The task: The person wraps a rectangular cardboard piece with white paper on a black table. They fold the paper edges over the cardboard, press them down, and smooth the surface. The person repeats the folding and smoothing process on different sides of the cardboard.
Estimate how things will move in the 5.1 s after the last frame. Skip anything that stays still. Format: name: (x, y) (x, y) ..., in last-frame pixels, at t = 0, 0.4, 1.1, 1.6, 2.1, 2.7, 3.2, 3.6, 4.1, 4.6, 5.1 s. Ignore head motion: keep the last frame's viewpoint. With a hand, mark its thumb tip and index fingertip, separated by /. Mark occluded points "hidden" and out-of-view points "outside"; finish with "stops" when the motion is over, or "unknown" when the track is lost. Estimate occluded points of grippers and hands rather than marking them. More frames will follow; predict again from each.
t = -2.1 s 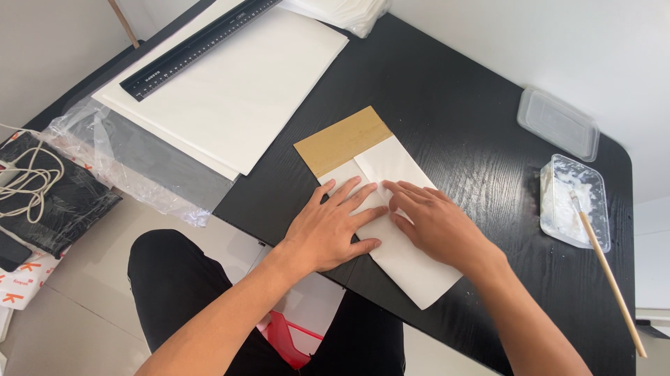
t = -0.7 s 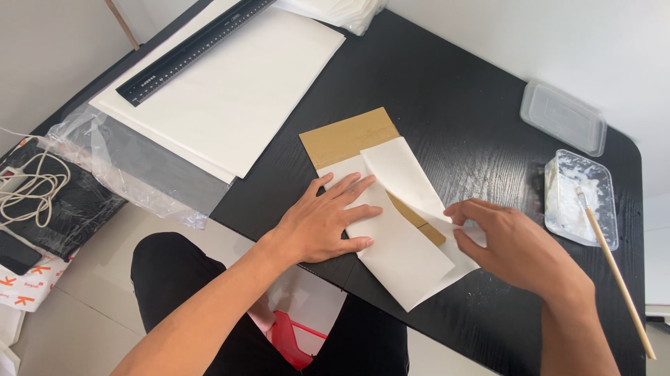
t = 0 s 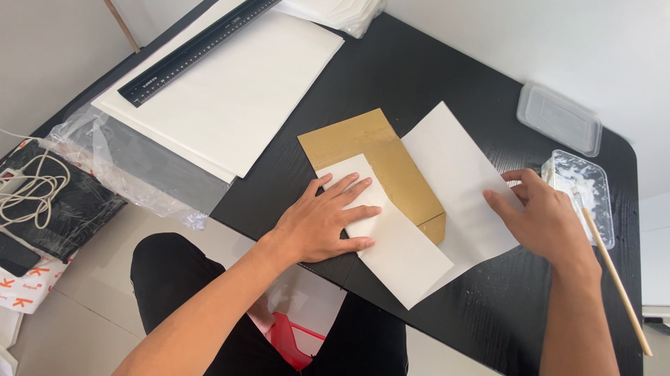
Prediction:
white folded paper sheet: (410, 249) (407, 249) (394, 239) (386, 231) (397, 228) (392, 225) (389, 227) (380, 223) (379, 224) (378, 225) (372, 227)
brown cardboard piece: (379, 167) (378, 166) (366, 152) (351, 144) (352, 144) (351, 142) (352, 143) (335, 141) (330, 143) stops
left hand: (372, 241)/(378, 210) (371, 243)/(378, 210) (372, 232)/(378, 212) (368, 232)/(378, 212) (369, 235)/(378, 213) (356, 240)/(367, 212) outside (342, 206)/(345, 199) (339, 205)/(361, 192) (336, 210)/(365, 200) (338, 219)/(360, 203)
right hand: (490, 192)/(503, 183) (486, 175)/(492, 185) (414, 216)/(417, 217) (397, 224)/(402, 229) (395, 193)/(387, 195) (378, 185)/(368, 172) (382, 184)/(368, 174) (364, 182)/(353, 170) (374, 184)/(346, 173) (372, 176)/(375, 144) (407, 265)/(432, 219)

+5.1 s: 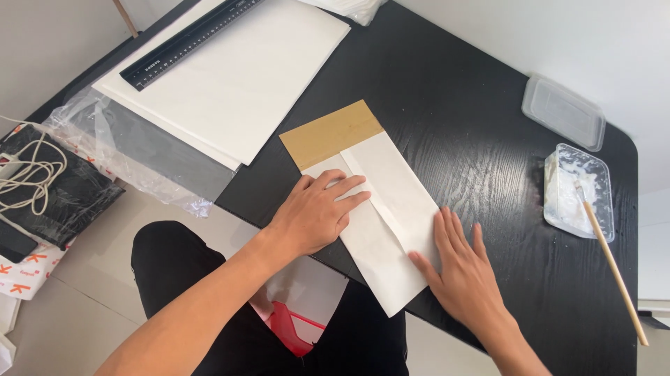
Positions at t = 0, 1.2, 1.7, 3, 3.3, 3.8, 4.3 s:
white folded paper sheet: (378, 218) (395, 243) (389, 237) (393, 240) (391, 243) (387, 239) (386, 235)
brown cardboard piece: (334, 137) (359, 161) (346, 145) (321, 152) (320, 155) stops
wooden glue brush: (611, 264) (611, 264) (611, 264) outside outside (626, 145) (547, 118)
left hand: (344, 210)/(366, 195) (354, 198)/(356, 196) (404, 198)/(370, 191) (399, 195)/(380, 166) (399, 196)/(379, 169) (399, 196)/(379, 165) (395, 193)/(389, 159)
right hand: (411, 256)/(438, 212) (488, 259)/(504, 228) (574, 268)/(609, 263) (661, 182)/(655, 190) outside (651, 152)/(644, 163) (528, 114)/(528, 119)

